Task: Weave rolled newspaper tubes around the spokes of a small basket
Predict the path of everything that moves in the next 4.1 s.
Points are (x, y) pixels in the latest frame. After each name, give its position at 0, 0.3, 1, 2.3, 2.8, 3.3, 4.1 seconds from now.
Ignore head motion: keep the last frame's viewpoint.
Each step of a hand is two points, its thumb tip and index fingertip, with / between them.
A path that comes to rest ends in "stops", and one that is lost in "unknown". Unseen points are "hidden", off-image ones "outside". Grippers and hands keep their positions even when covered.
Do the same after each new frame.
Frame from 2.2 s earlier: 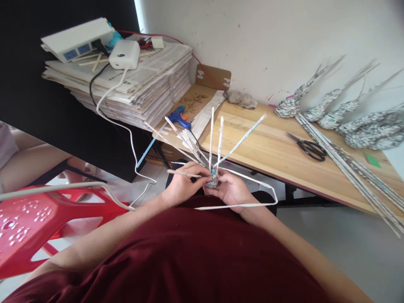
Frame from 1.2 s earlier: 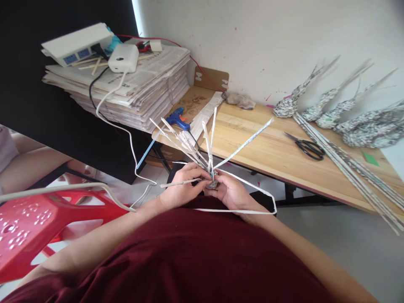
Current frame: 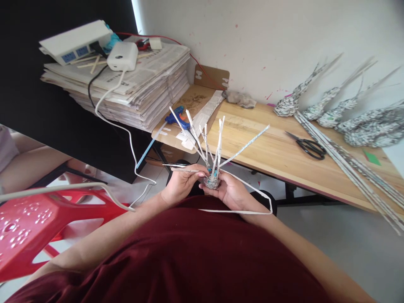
left hand: (205, 173)/(209, 175) (206, 176)/(208, 176) (204, 178)/(206, 179) (210, 172)/(206, 172) (213, 178)/(209, 172) (216, 179)/(214, 175) (219, 189)/(221, 169)

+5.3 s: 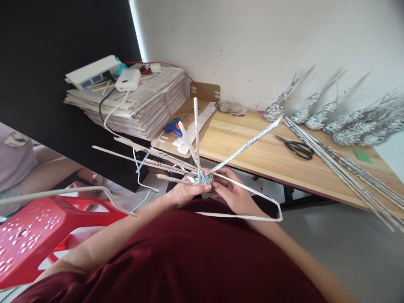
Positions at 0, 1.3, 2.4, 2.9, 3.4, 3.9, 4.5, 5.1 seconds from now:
small woven newspaper basket with spokes: (205, 178) (193, 174) (196, 160) (196, 160) (199, 163) (203, 170) (203, 176) (203, 175)
left hand: (212, 188)/(212, 176) (205, 189)/(205, 170) (213, 172)/(204, 157) (210, 169)/(203, 155) (209, 168)/(208, 162) (216, 179)/(212, 166) (217, 186)/(216, 174) (216, 182)/(215, 172)
right hand: (212, 184)/(213, 175) (226, 189)/(221, 188) (222, 192)/(217, 185) (223, 192)/(217, 180) (220, 186)/(214, 174) (219, 168)/(211, 164) (205, 175)/(206, 173) (211, 170)/(208, 170)

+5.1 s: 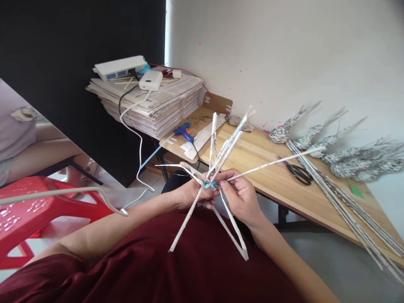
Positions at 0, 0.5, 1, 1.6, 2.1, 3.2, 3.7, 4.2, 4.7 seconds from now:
small woven newspaper basket with spokes: (210, 183) (208, 181) (204, 176) (209, 183) (206, 177) (209, 181) (208, 183) (208, 184) (207, 186)
left hand: (222, 192)/(220, 182) (219, 190)/(216, 179) (217, 186)/(212, 176) (220, 193)/(216, 184) (218, 181)/(211, 173) (223, 186)/(217, 181) (221, 188)/(217, 180) (221, 189)/(214, 182) (219, 194)/(215, 187)
right hand: (221, 180)/(217, 179) (231, 177)/(226, 174) (224, 203)/(221, 193) (219, 181)/(216, 180) (218, 181)/(218, 183) (223, 188)/(220, 182) (224, 192)/(217, 186) (220, 186)/(217, 182) (223, 185)/(219, 184)

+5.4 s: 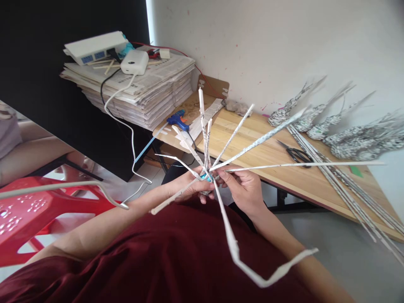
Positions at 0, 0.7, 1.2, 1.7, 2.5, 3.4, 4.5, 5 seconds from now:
left hand: (219, 186)/(216, 176) (217, 185)/(217, 178) (214, 176)/(216, 178) (218, 191)/(215, 185) (217, 182)/(214, 181) (213, 175)/(213, 180) (217, 185)/(216, 188) (213, 182)/(214, 181)
right hand: (219, 173)/(215, 173) (217, 170)/(211, 172) (212, 169)/(211, 173) (205, 178)/(206, 178) (210, 169)/(215, 173) (217, 172)/(216, 175) (213, 171)/(215, 173) (204, 162)/(213, 163)

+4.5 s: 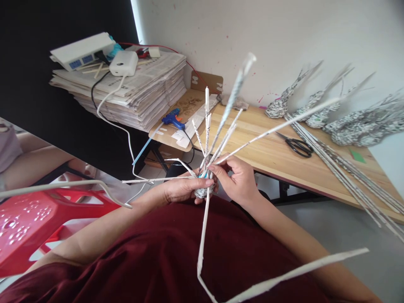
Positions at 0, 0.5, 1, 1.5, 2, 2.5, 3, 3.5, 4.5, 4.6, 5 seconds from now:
small woven newspaper basket with spokes: (204, 180) (203, 178) (203, 168) (209, 158) (211, 158) (220, 159) (220, 169) (219, 177) (213, 169) (214, 169) (209, 169)
left hand: (215, 181)/(214, 184) (209, 179)/(212, 178) (215, 170)/(210, 166) (225, 160)/(219, 156) (228, 168)/(220, 155) (225, 170)/(230, 153) (224, 187)/(240, 155) (222, 186)/(235, 172) (221, 176)/(226, 168) (221, 175)/(225, 168) (218, 173)/(222, 168)
right hand: (209, 168)/(212, 170) (199, 159)/(208, 160) (216, 164)/(213, 161) (215, 174)/(220, 155) (219, 172)/(219, 157) (217, 173)/(225, 156) (221, 184)/(224, 163) (221, 187)/(217, 171) (220, 183)/(213, 175) (222, 184)/(214, 180) (218, 187)/(218, 185)

